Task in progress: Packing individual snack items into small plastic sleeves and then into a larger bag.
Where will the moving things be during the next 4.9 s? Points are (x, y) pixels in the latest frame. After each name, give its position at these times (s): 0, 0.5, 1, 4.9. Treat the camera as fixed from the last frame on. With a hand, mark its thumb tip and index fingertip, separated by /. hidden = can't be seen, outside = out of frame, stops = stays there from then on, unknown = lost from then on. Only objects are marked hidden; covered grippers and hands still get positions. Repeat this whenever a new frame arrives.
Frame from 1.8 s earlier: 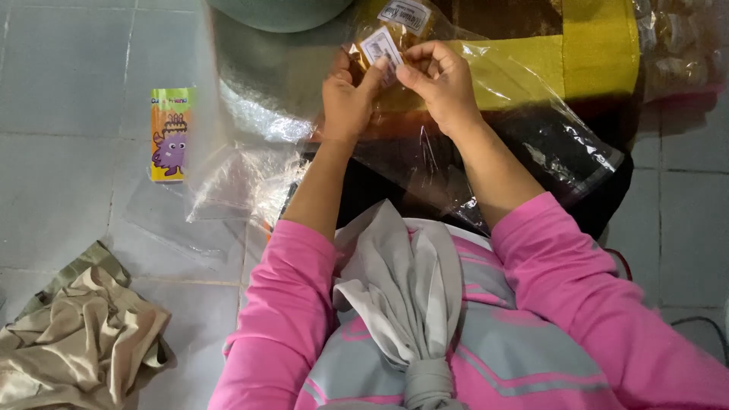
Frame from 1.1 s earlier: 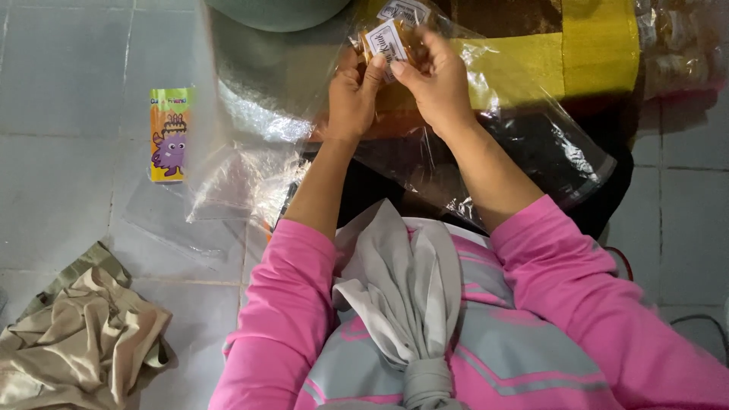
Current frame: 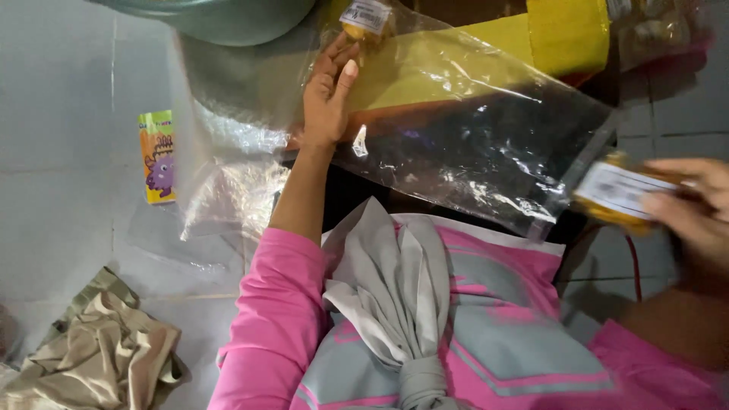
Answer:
small labelled packet of yellow chips: (621, 194) (424, 87) (354, 41) (345, 78)
large clear plastic bag: (461, 123) (459, 117) (447, 110) (436, 125)
left hand: (353, 67)/(344, 37) (360, 73)/(339, 35) (361, 74)/(347, 41) (370, 97)/(355, 74)
right hand: (654, 200)/(656, 161) (441, 92)/(434, 64) (373, 54)/(373, 33) (405, 242)/(380, 332)

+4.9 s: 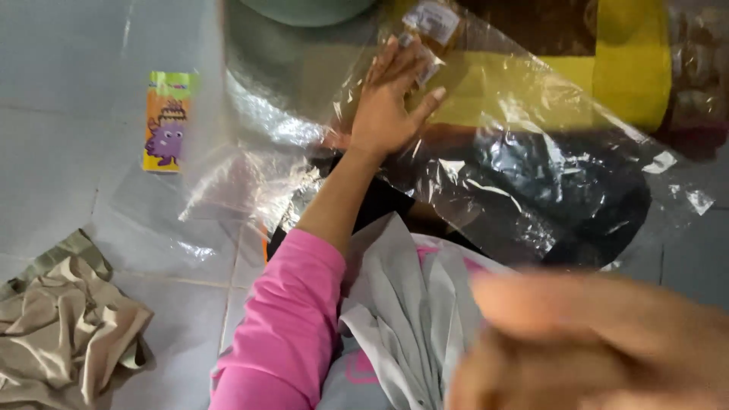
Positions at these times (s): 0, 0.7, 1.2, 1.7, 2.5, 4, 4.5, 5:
small labelled packet of yellow chips: hidden hidden hidden outside outside (486, 75) (485, 77) (502, 71)
large clear plastic bag: (507, 142) (446, 105) (408, 91) (407, 88) (463, 133) (469, 109) stops
left hand: (441, 93)/(427, 62) (411, 103)/(407, 41) (421, 118)/(422, 111) (435, 103)/(437, 50) (441, 111)/(435, 52) (487, 56)/(463, 28) (478, 48)/(478, 56) (504, 76)/(497, 57)
right hand: (509, 297)/(474, 409) outside outside outside outside (497, 67)/(494, 61) (499, 64)/(493, 58) (511, 54)/(514, 66)

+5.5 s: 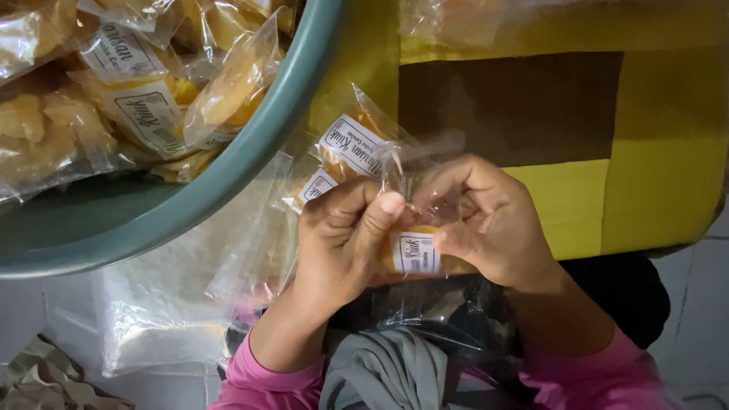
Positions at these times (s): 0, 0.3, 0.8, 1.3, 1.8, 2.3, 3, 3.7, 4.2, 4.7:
small labelled packet of yellow chips: (417, 240) (417, 230) (416, 236) (414, 239) (427, 231) (436, 229) (420, 208) (431, 218) (429, 206) (410, 167)
left hand: (399, 201)/(397, 219) (388, 205)/(399, 183) (377, 205)/(360, 193) (341, 199)/(351, 179) (397, 203)/(402, 186) (408, 209)/(404, 203) (399, 202)/(395, 193) (420, 237)/(402, 222) (404, 217)/(401, 207) (408, 233)/(383, 223)
right hand: (435, 241)/(431, 203) (431, 222)/(430, 213) (424, 224)/(414, 217) (426, 223)/(421, 220) (437, 210)/(431, 202) (464, 199)/(453, 191) (445, 211)/(435, 192) (458, 216)/(450, 204) (447, 215)/(442, 198) (431, 230)/(440, 222)

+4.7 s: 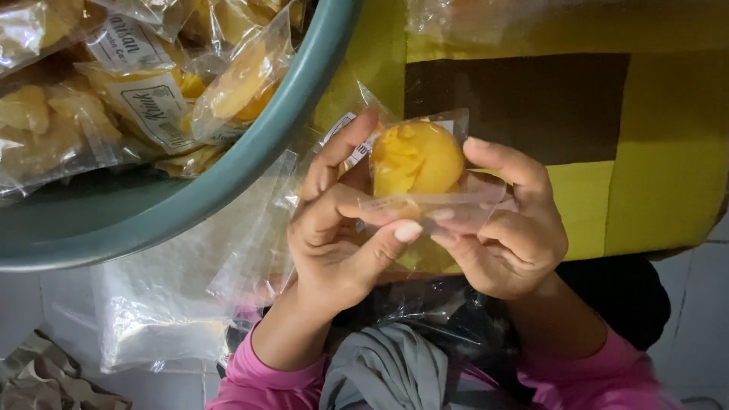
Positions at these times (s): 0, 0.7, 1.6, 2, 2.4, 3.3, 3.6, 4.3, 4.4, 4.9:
small labelled packet of yellow chips: (419, 166) (410, 193) (419, 216) (406, 197) (436, 211) (423, 193) (422, 192) (428, 210) (431, 210) (446, 209)
left hand: (417, 232)/(392, 222) (399, 211)/(365, 147) (374, 256)/(382, 158) (414, 226)/(393, 174) (436, 241)/(420, 190) (412, 216)/(390, 175) (416, 232)/(393, 168) (431, 234)/(427, 179) (436, 233)/(432, 175) (427, 228)/(401, 188)
right hand: (438, 231)/(448, 223) (446, 210)/(474, 179) (418, 231)/(429, 189) (424, 236)/(452, 174) (460, 213)/(457, 189) (437, 233)/(470, 157) (446, 230)/(475, 179) (453, 227)/(456, 193) (454, 227)/(460, 193) (469, 225)/(483, 194)

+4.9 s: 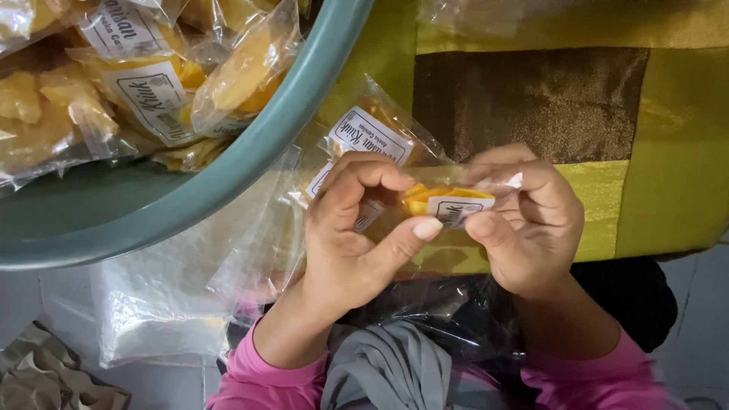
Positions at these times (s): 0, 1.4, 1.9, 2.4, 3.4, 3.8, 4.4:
small labelled packet of yellow chips: (449, 204) (442, 204) (427, 195) (449, 209) (444, 211) (434, 228) (443, 232)
left hand: (429, 223)/(403, 182) (423, 212)/(412, 203) (394, 183)/(402, 168) (436, 223)/(429, 180) (431, 226)/(429, 202) (421, 208)/(423, 188) (437, 226)/(419, 222)
right hand: (472, 220)/(487, 188) (460, 214)/(471, 196) (495, 188)/(488, 177) (485, 204)/(479, 190) (453, 229)/(456, 206) (452, 225)/(450, 191) (462, 222)/(463, 222)

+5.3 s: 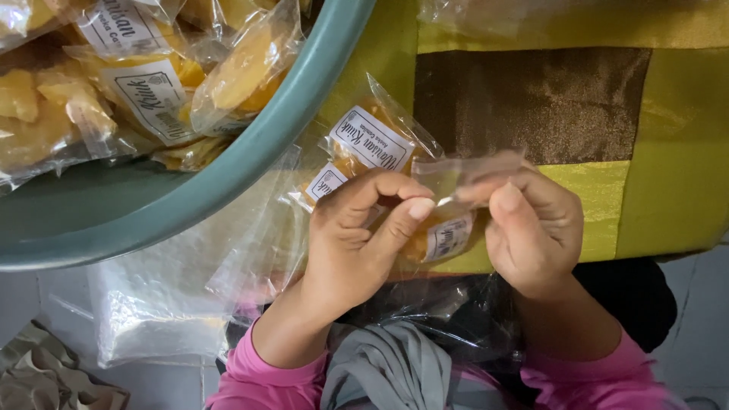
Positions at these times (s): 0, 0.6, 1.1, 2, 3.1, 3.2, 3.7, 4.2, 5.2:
small labelled packet of yellow chips: (442, 230) (437, 211) (439, 213) (421, 232) (417, 205) (415, 196) (411, 185) (421, 145) (559, 370)
large clear plastic bag: (410, 271) (410, 271) (410, 271) (410, 271) (410, 271) (410, 271) (410, 271) (398, 307) (408, 274)
left hand: (423, 207)/(421, 197) (399, 212)/(399, 184) (420, 218)/(391, 156) (427, 228)/(345, 125) (422, 230)/(364, 139) (422, 225)/(377, 149) (401, 205)/(370, 165) (384, 251)/(350, 194) (368, 235)/(317, 172)
right hand: (496, 201)/(471, 197) (462, 201)/(460, 190) (473, 191)/(510, 145) (446, 215)/(446, 202) (432, 227)/(436, 168) (438, 225)/(445, 171) (433, 223)/(454, 155) (437, 180)/(447, 119) (594, 409)/(581, 348)

